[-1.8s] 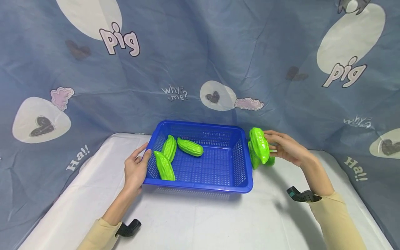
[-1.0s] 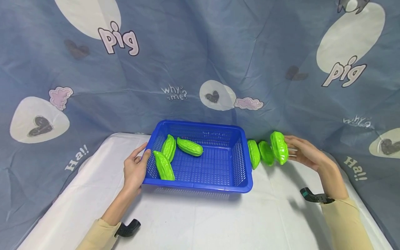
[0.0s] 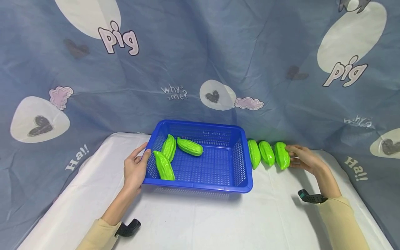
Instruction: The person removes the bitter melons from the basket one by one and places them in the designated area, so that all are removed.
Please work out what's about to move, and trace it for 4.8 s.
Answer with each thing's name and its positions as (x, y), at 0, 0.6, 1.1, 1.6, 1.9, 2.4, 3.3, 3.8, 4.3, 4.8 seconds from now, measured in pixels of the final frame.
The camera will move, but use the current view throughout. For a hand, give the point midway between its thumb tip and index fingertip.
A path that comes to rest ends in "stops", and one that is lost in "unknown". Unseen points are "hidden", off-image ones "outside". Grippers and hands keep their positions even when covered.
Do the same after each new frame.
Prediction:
right hand: (281, 146) (281, 148) (280, 148) (281, 149) (285, 146) (285, 133) (251, 125) (219, 119) (200, 122) (193, 129)

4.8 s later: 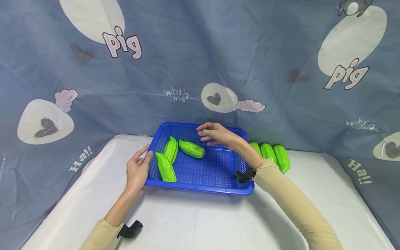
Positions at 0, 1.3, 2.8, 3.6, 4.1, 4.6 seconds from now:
green bitter melon: (192, 149) (191, 148) (191, 145) (209, 133) (225, 135) (244, 136)
right hand: (195, 131) (187, 145) (188, 142) (209, 129) (226, 132) (245, 134)

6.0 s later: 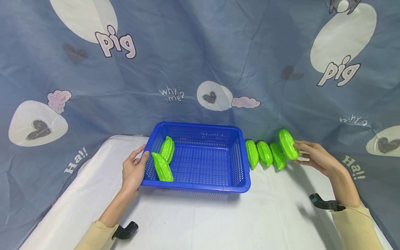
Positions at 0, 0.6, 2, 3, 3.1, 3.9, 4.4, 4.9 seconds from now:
green bitter melon: (288, 144) (292, 152) (287, 156) stops
right hand: (289, 143) (293, 151) (298, 149) (264, 133) (259, 133) (203, 138) (183, 141) (171, 144)

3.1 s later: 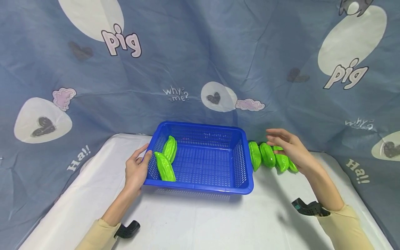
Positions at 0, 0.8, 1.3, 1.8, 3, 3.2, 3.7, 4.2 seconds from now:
green bitter melon: (165, 168) (165, 168) (165, 168) (165, 168) (165, 168) (165, 168) (166, 166) (171, 156)
right hand: (263, 134) (207, 138) (186, 141) (174, 144) (161, 161) (161, 161) (161, 159) (167, 148)

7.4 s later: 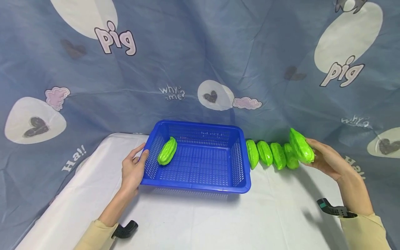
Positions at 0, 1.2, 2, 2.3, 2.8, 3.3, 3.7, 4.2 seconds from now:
green bitter melon: (301, 147) (305, 157) (305, 159) stops
right hand: (300, 142) (302, 150) (303, 152) (301, 152) (307, 150) (301, 138) (279, 134) (252, 135)

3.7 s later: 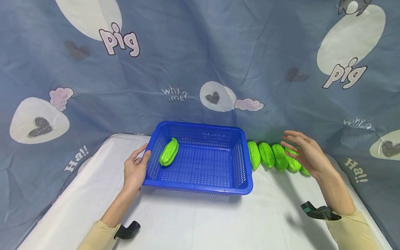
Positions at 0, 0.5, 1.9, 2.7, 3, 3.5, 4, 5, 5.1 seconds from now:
right hand: (281, 135) (254, 136) (193, 137) (183, 136) (176, 142) (168, 147) (164, 150) stops

